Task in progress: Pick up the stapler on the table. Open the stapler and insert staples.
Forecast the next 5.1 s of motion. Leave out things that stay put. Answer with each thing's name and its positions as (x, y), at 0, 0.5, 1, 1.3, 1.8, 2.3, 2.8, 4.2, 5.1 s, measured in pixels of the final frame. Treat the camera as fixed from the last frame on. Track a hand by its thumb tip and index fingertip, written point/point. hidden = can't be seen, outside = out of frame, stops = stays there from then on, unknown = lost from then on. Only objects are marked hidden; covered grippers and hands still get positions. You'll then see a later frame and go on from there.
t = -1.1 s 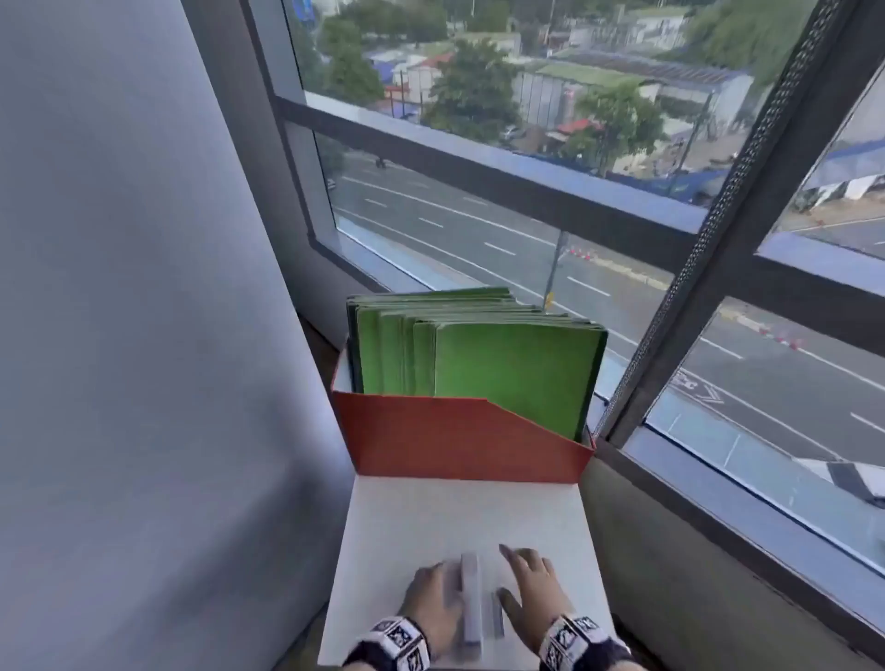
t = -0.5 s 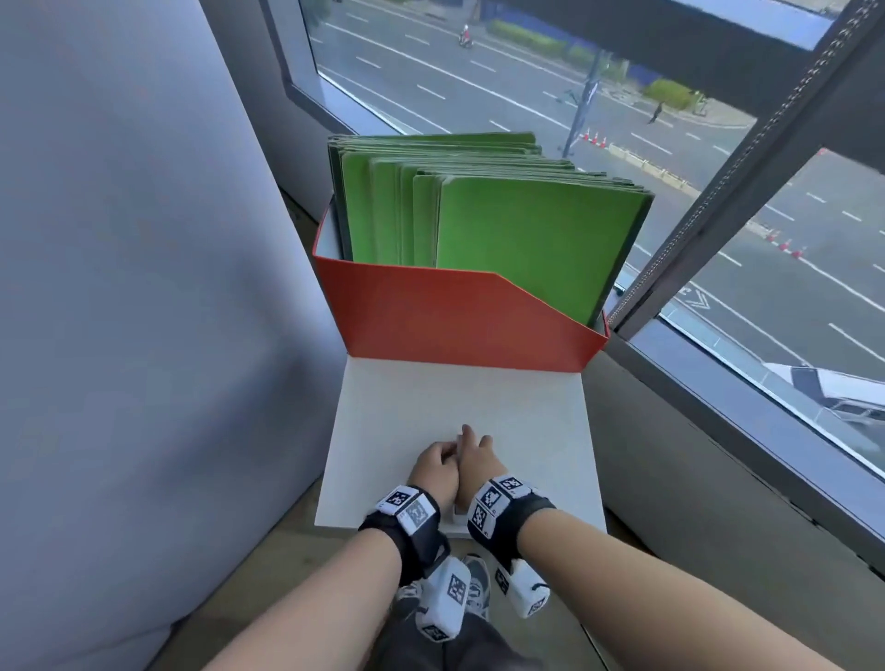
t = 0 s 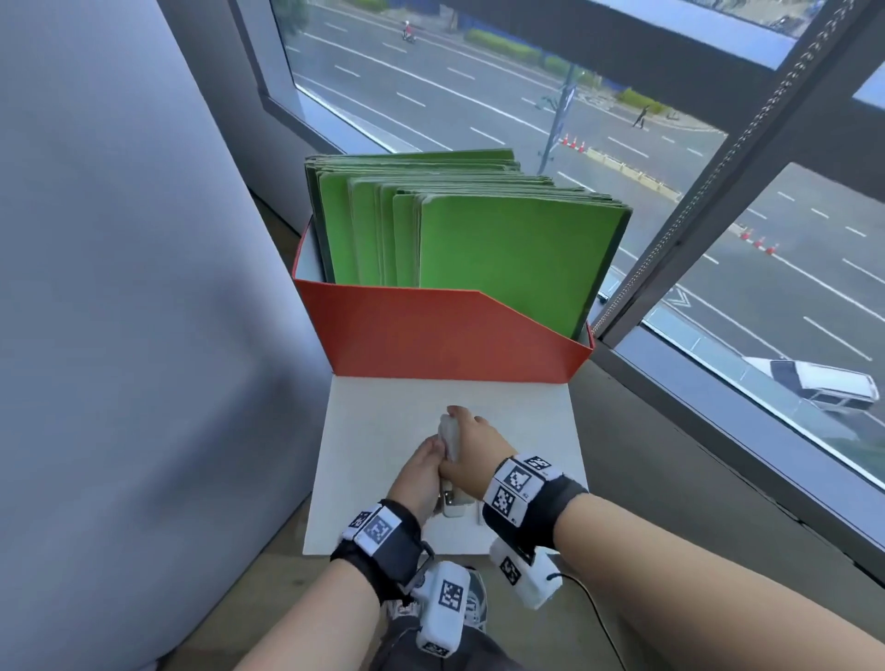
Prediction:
white stapler: (449, 462) (448, 453) (448, 460) (443, 473) (444, 451) (444, 448) (453, 442) (452, 447) (452, 461)
strip of staples: (481, 511) (481, 511) (481, 511) (481, 511) (481, 511) (481, 511) (481, 511) (456, 461) hidden
left hand: (440, 444)/(466, 445) (446, 429)/(464, 417) (446, 441)/(459, 422) (440, 453)/(460, 436) (435, 442)/(457, 438) (432, 451)/(457, 448) (447, 455)/(462, 440) (456, 460)/(459, 441) (443, 467)/(459, 455)
right hand: (445, 455)/(450, 409) (448, 462)/(450, 392) (448, 457)/(451, 409) (445, 447)/(452, 431) (451, 377)/(463, 372) (439, 364)/(467, 377) (474, 509)/(484, 473) (462, 464)/(456, 449) (479, 402)/(474, 398)

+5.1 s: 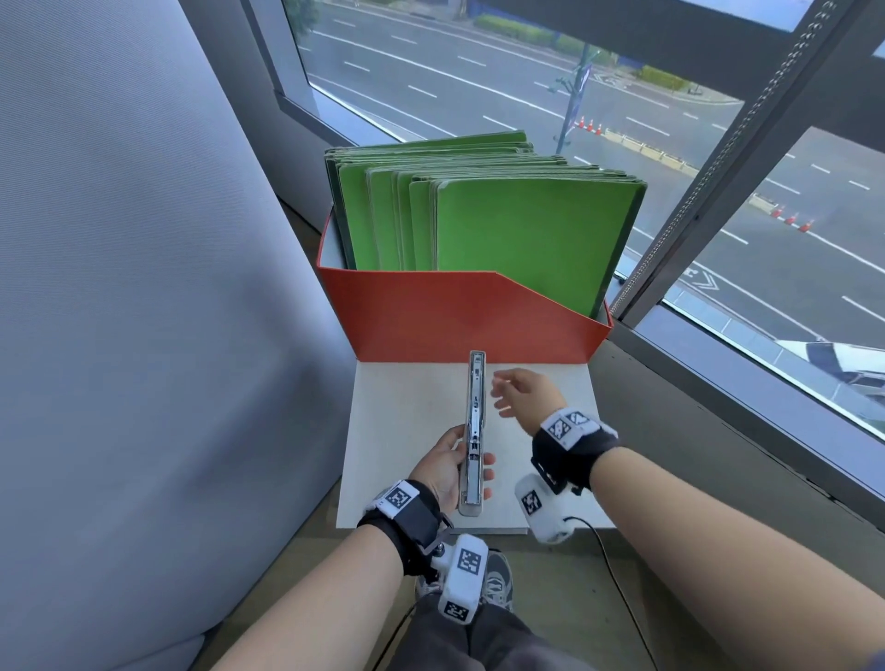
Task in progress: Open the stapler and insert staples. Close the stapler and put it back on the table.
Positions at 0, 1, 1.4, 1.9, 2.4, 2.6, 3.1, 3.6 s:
white stapler: (474, 437) (479, 457) (476, 444) (477, 439) (443, 415) (415, 397) (396, 395) (396, 399)
left hand: (466, 444)/(481, 432) (470, 419)/(489, 428) (490, 418)/(486, 414) (491, 426)/(483, 409) (452, 398)/(452, 396) (418, 390)/(414, 388) (399, 396)/(400, 389) (395, 389)/(386, 382)
right hand: (499, 381)/(494, 378) (484, 427)/(476, 415) (481, 459)/(487, 448) (482, 457)/(478, 458) (443, 428)/(448, 444) (414, 410)/(416, 405) (397, 400)/(399, 416) (405, 400)/(411, 403)

